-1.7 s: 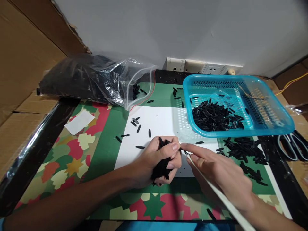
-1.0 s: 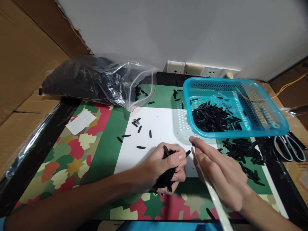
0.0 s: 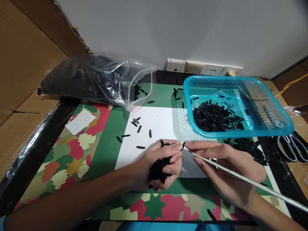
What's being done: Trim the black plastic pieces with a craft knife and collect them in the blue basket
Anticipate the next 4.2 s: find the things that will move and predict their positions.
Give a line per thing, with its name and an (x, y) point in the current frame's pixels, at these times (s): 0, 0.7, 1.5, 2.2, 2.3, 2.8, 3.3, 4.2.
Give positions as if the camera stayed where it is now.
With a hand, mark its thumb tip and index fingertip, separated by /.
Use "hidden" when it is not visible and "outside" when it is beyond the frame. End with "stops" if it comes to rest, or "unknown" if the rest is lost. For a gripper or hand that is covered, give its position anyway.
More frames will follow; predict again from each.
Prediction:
white craft knife: (238, 176) (239, 175) (199, 190) (199, 177) (193, 176) (176, 180) stops
handful of black plastic pieces: (159, 168) (158, 167) (156, 163) (151, 169) (151, 168) (150, 173) (149, 175) (158, 177)
small black plastic piece: (183, 146) (183, 145) (181, 146) (180, 150) (179, 150) (182, 156) (182, 158) (187, 156)
left hand: (182, 144)/(171, 162) (183, 146)/(171, 162) (178, 142)/(169, 155) (176, 148)/(162, 164) (175, 147)/(161, 163) (177, 152)/(162, 168) (178, 154)/(163, 170) (188, 159)/(171, 173)
right hand: (195, 159)/(197, 162) (195, 158)/(196, 163) (188, 163)/(179, 165) (192, 150)/(184, 148) (191, 151)/(183, 150) (190, 155)/(182, 153) (190, 157)/(180, 155) (189, 155)/(190, 160)

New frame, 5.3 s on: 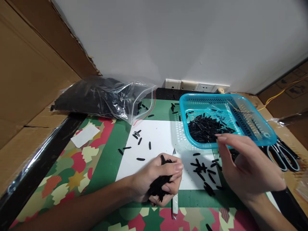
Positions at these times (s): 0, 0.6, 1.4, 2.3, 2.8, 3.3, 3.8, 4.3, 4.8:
handful of black plastic pieces: (159, 184) (163, 207) (157, 177) (157, 178) (158, 177) (159, 175) (164, 181) (166, 183) (162, 181)
left hand: (184, 165)/(170, 179) (195, 208)/(179, 212) (179, 154)/(168, 170) (179, 154)/(168, 172) (179, 152)/(168, 171) (178, 150)/(170, 169) (184, 153)/(180, 169) (185, 155)/(180, 171) (183, 156)/(178, 173)
right hand: (221, 144)/(217, 140) (183, 183)/(169, 178) (191, 165)/(188, 165) (189, 167)/(185, 166) (188, 166)/(184, 168) (223, 138)/(226, 132) (185, 173)/(177, 172) (185, 167)/(183, 173) (195, 164)/(191, 168)

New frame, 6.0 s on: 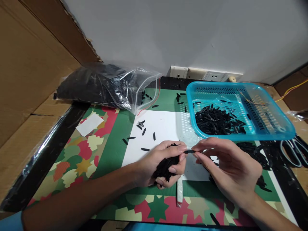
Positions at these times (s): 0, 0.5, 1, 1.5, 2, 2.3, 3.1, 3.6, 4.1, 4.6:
left hand: (187, 144)/(180, 161) (187, 144)/(181, 161) (190, 147)/(180, 161) (190, 152)/(182, 160) (196, 152)/(184, 162) (194, 150)/(184, 160) (185, 144)/(178, 154) (186, 147)/(179, 157) (193, 151)/(181, 163) (187, 147)/(179, 158)
right hand: (200, 156)/(202, 146) (198, 157)/(200, 147) (198, 158)/(193, 157) (198, 158)/(190, 157) (196, 165)/(196, 174) (195, 166)/(193, 173) (197, 153)/(196, 154) (194, 155)/(191, 154) (192, 159)/(195, 164) (195, 155)/(195, 157)

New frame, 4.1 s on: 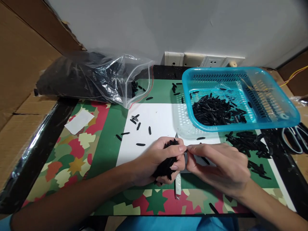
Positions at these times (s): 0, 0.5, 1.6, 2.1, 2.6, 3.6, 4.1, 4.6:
small black plastic piece: (186, 150) (186, 148) (185, 145) (185, 145) (185, 144) (184, 142) hidden hidden
left hand: (190, 145)/(177, 158) (183, 141)/(174, 153) (181, 139)/(174, 153) (181, 137)/(174, 154) (181, 137)/(174, 154) (181, 137)/(174, 155) (181, 136)/(176, 154) (184, 138)/(180, 151)
right hand: (189, 153)/(191, 158) (192, 149)/(191, 151) (189, 148)/(190, 148) (188, 146)/(188, 149) (189, 146)/(187, 149) (189, 144)/(184, 149) (211, 132)/(213, 122) (186, 164)/(175, 166)

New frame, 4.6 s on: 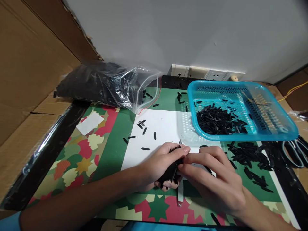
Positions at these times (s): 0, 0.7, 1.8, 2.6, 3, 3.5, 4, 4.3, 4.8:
small black plastic piece: hidden (189, 154) (190, 154) (188, 152) (187, 151) (197, 148) hidden hidden hidden
left hand: (190, 144)/(184, 157) (187, 142)/(182, 160) (186, 146)/(177, 165) (185, 148)/(178, 163) (185, 147)/(177, 161) (187, 146)/(178, 161) (190, 147)/(182, 163) (191, 147)/(183, 164) (188, 143)/(182, 161)
right hand: (191, 169)/(181, 170) (199, 156)/(196, 156) (198, 157)/(195, 160) (195, 153)/(194, 157) (196, 153)/(193, 154) (205, 151)/(203, 150) unknown

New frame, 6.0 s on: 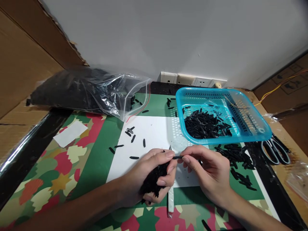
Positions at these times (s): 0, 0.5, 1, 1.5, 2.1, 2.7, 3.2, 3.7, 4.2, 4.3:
small black plastic piece: hidden hidden hidden hidden hidden hidden hidden (174, 172) (178, 160) (178, 159)
left hand: (173, 151)/(170, 171) (172, 150)/(167, 170) (174, 152)/(167, 173) (174, 153)/(167, 173) (174, 154)/(167, 173) (172, 149)/(166, 166) (177, 151)/(173, 166) (176, 148)/(170, 167) (177, 150)/(170, 173) (177, 150)/(170, 171)
right hand: (183, 157)/(181, 160) (183, 160)/(181, 157) (183, 161)/(180, 160) (184, 164)/(182, 163) (184, 163)/(181, 163) (201, 165)/(198, 169) (174, 182)/(164, 178) (183, 174)/(177, 177) (184, 163)/(183, 166) (185, 162)/(184, 166)

